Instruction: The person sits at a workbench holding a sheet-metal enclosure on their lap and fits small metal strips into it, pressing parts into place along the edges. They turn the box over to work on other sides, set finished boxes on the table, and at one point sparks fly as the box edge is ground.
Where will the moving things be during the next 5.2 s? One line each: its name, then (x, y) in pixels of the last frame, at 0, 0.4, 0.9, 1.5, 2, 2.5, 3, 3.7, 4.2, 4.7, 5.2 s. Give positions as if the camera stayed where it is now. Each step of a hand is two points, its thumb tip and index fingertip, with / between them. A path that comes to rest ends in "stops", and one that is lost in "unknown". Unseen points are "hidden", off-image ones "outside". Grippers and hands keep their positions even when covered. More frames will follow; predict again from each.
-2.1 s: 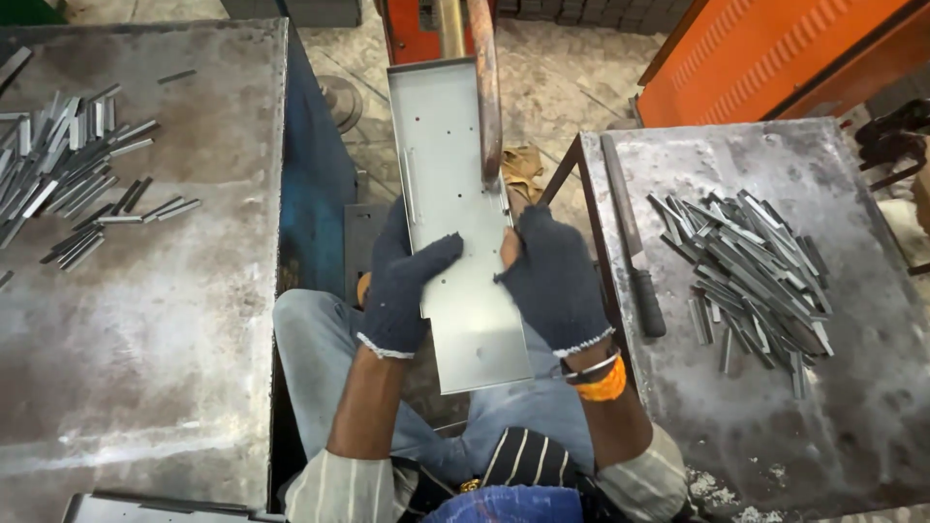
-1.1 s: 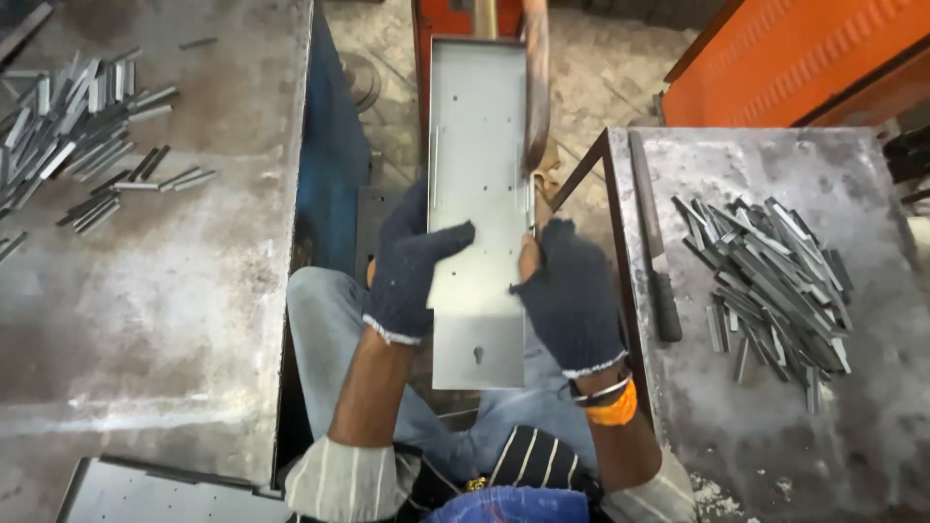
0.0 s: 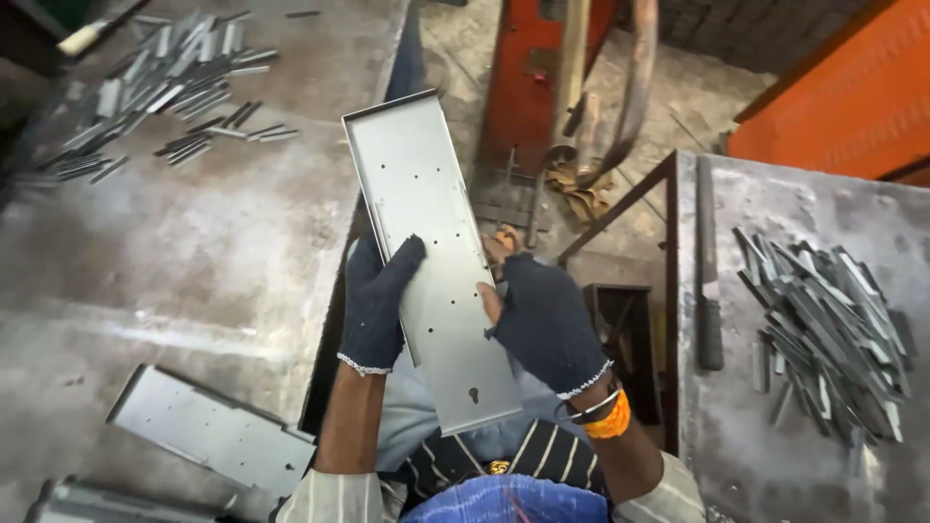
grey sheet-metal tray panel: (429, 261) (279, 333) (158, 457) (147, 451) (170, 443) (175, 436) (265, 375) stops
long flat file with black handle: (708, 264) (708, 264) (708, 264) (708, 264) (708, 264) (708, 264) (708, 264) (695, 240) (659, 259) (579, 197) (570, 233)
small flat metal spacer plate: hidden hidden (241, 420) (264, 391) (295, 352) (331, 322) (446, 271) hidden hidden hidden hidden
left hand: (416, 245)/(415, 219) (322, 296)/(315, 284) (156, 448)/(152, 442) (212, 406)/(105, 466) (240, 396)/(134, 446) (227, 403)/(125, 445) (437, 266)/(429, 242) (641, 266)/(631, 288) (538, 193)/(534, 212) (580, 91)/(593, 87) (587, 117)/(603, 133)
right hand: (483, 284)/(498, 267) (370, 289)/(389, 289) (258, 435)/(283, 411) (272, 405)/(298, 392) (301, 362)/(324, 356) (340, 331)/(352, 331) (449, 290)/(454, 268) (685, 291)/(703, 289) (652, 289)/(651, 287) (592, 267)/(569, 235) (584, 243)/(560, 260)

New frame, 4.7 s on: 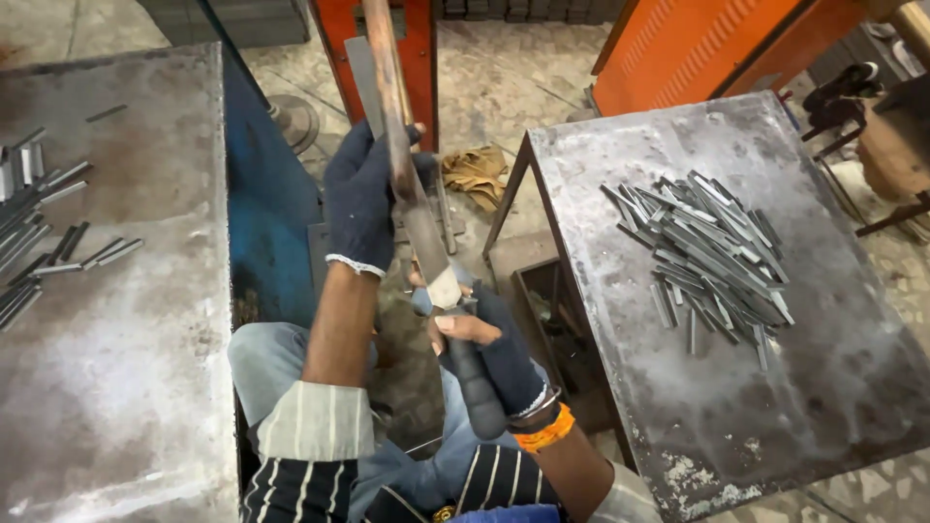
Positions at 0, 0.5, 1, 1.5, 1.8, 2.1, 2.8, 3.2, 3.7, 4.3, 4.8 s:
long flat file with black handle: (423, 240) (430, 274) (439, 248) (434, 238) (430, 243) (437, 302) (415, 282) (436, 309) (439, 300) (515, 259) (586, 228)
left hand: (388, 135)/(403, 124) (398, 162)/(426, 169) (401, 135)/(429, 131) (398, 133)/(426, 133) (396, 132)/(432, 141) (401, 168)/(434, 173) (381, 156)/(394, 162) (405, 179)/(424, 175) (399, 177)/(423, 177) (393, 205)/(413, 205) (485, 273)/(495, 266)
right hand: (444, 315)/(416, 286) (434, 289)/(423, 309) (446, 269)/(444, 290) (445, 265)/(435, 290) (441, 270)/(427, 289) (442, 304)/(429, 322) (425, 292)/(424, 321) (443, 316)/(431, 335) (445, 314)/(431, 332) (520, 265)/(518, 285) (587, 240)/(592, 244)

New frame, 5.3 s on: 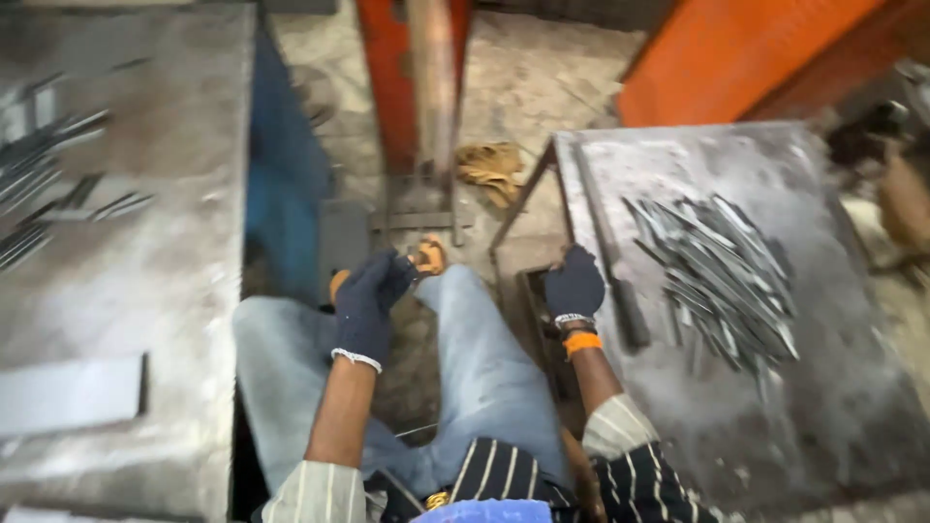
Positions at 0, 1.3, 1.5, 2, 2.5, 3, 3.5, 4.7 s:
grey sheet-metal tray panel: (61, 395) (138, 393) (157, 400) (214, 340) (524, 342) (627, 349) (624, 353) (595, 347)
small flat metal spacer plate: hidden (305, 362) (313, 357) (375, 304) (597, 277) (641, 278) (677, 278) hidden
left hand: (378, 260)/(390, 252) (238, 378)/(159, 349) (235, 367)/(157, 347) (214, 297)/(213, 289) (482, 303)/(484, 292) (540, 313)/(537, 295) (538, 320)/(534, 305) (520, 315)/(516, 300)
right hand: (555, 262)/(565, 248) (299, 383)/(293, 358) (304, 378)/(298, 354) (362, 311)/(366, 312) (578, 288)/(590, 290) (718, 269)/(741, 260) (677, 290)/(710, 283) (691, 273)/(709, 265)

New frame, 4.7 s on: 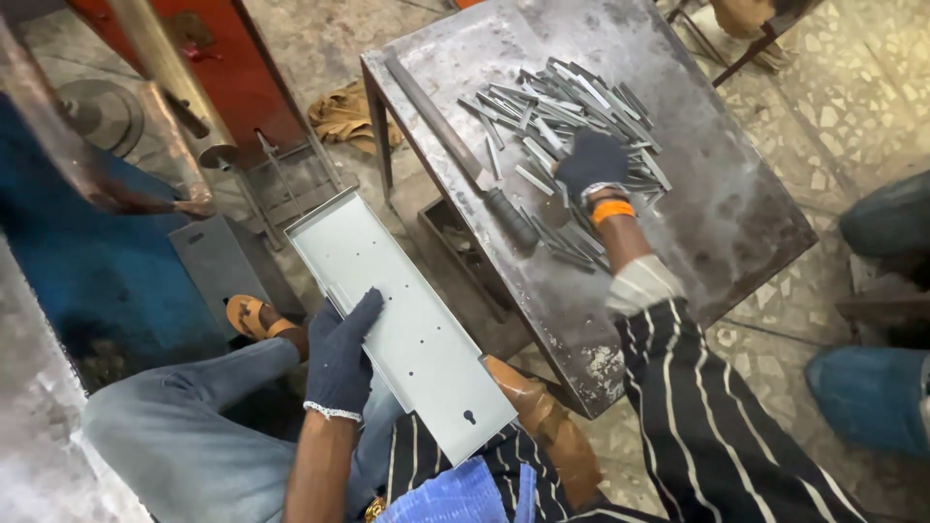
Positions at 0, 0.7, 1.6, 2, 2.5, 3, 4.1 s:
grey sheet-metal tray panel: (400, 324) (383, 317) (333, 334) (302, 336) (287, 340) (261, 362) (192, 356)
small narrow metal strip: hidden (484, 211) (324, 317) (288, 323) (268, 339) (261, 310) (184, 272)
left hand: (374, 296)/(372, 279) (358, 296)/(356, 276) (315, 330)/(318, 309) (314, 336)/(303, 318) (311, 353)/(297, 332) (268, 375)/(263, 349) (186, 355)/(160, 323)
right hand: (559, 165)/(574, 150) (489, 195)/(516, 179) (313, 315)/(325, 293) (296, 327)/(303, 323) (283, 354)/(278, 343) (276, 326)/(267, 303) (203, 301)/(240, 309)

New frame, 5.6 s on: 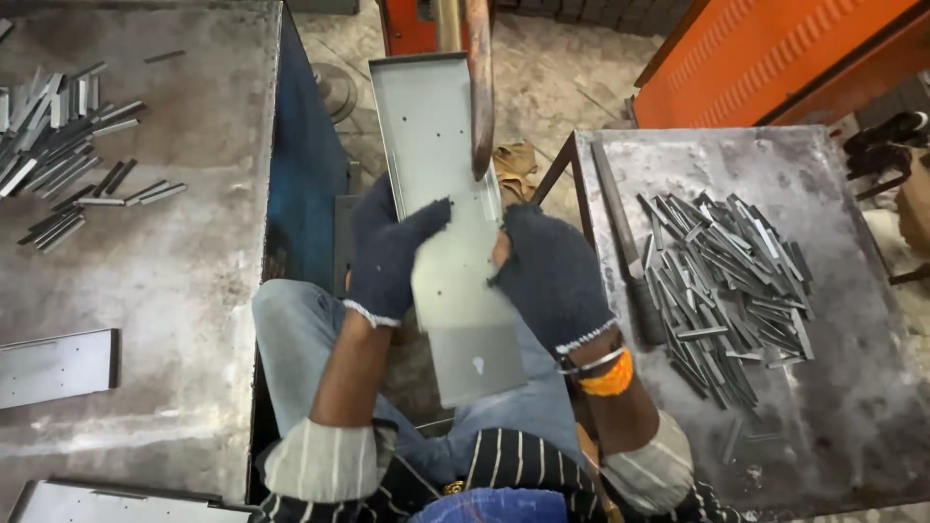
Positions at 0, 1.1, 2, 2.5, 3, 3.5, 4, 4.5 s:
grey sheet-metal tray panel: (448, 230) (449, 240) (277, 385) outside outside outside stops
grey sheet-metal tray panel: (44, 369) (44, 369) (44, 369) (44, 369) (44, 369) (44, 369) (166, 375) (216, 374)
small flat metal spacer plate: hidden hidden hidden (223, 486) (206, 475) (223, 431) (232, 412) (257, 392)
small narrow metal strip: (493, 196) (490, 223) hidden hidden hidden hidden hidden hidden
left hand: (445, 206)/(435, 176) (432, 213)/(427, 190) (227, 393)/(214, 382) outside (97, 519)/(45, 520) (160, 377)/(97, 386) (181, 384)/(137, 334) (248, 380)/(195, 317)
right hand: (500, 240)/(508, 234) (495, 260)/(508, 264) (289, 366)/(295, 344) (237, 492)/(252, 473) (215, 479)/(232, 458) (231, 433)/(249, 423) (242, 414)/(257, 405) (266, 396)/(282, 388)

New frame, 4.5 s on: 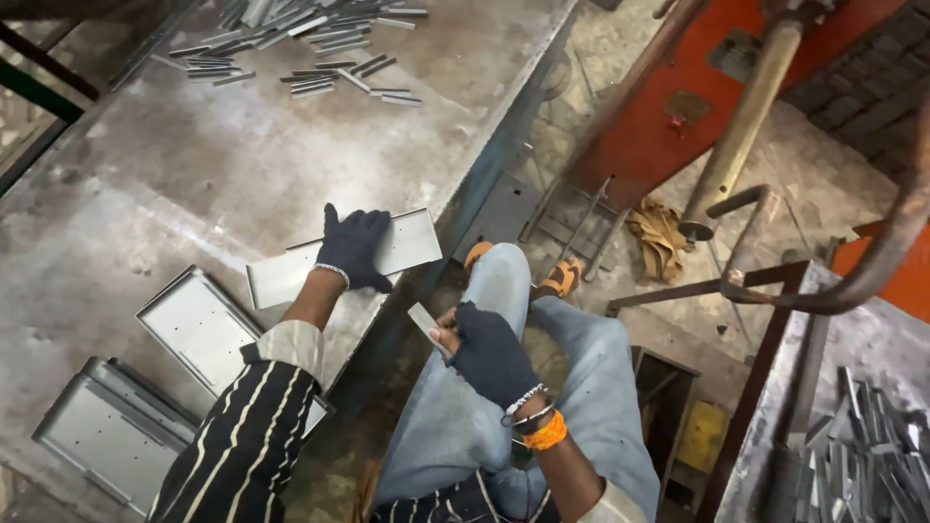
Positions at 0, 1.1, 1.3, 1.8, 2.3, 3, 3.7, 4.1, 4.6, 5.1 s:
grey sheet-metal tray panel: (344, 259) (513, 304) (558, 367) (647, 394) (656, 397) (668, 409) (690, 420) (682, 389) (639, 343) (646, 347)
small flat metal spacer plate: (426, 323) (605, 340) (677, 389) hidden hidden (793, 437) hidden hidden hidden hidden
small narrow metal strip: hidden hidden hidden hidden hidden (774, 447) (854, 461) (860, 431) (808, 349) (806, 348)
left hand: (390, 292)/(384, 215) (549, 284)/(548, 257) (619, 342)/(618, 333) (734, 404)/(732, 382) (737, 406)/(734, 385) (730, 423)/(729, 403) (764, 451)/(754, 418) (780, 430)/(764, 376) (733, 357)/(727, 309) (728, 347)/(727, 303)
right hand: (433, 332)/(444, 332) (616, 351)/(616, 347) (679, 404)/(671, 400) (828, 466)/(839, 486) (851, 473)/(856, 486) (798, 451)/(802, 449) (829, 492)/(865, 460) (819, 466)/(847, 450) (771, 376)/(791, 389) (766, 370)/(787, 380)

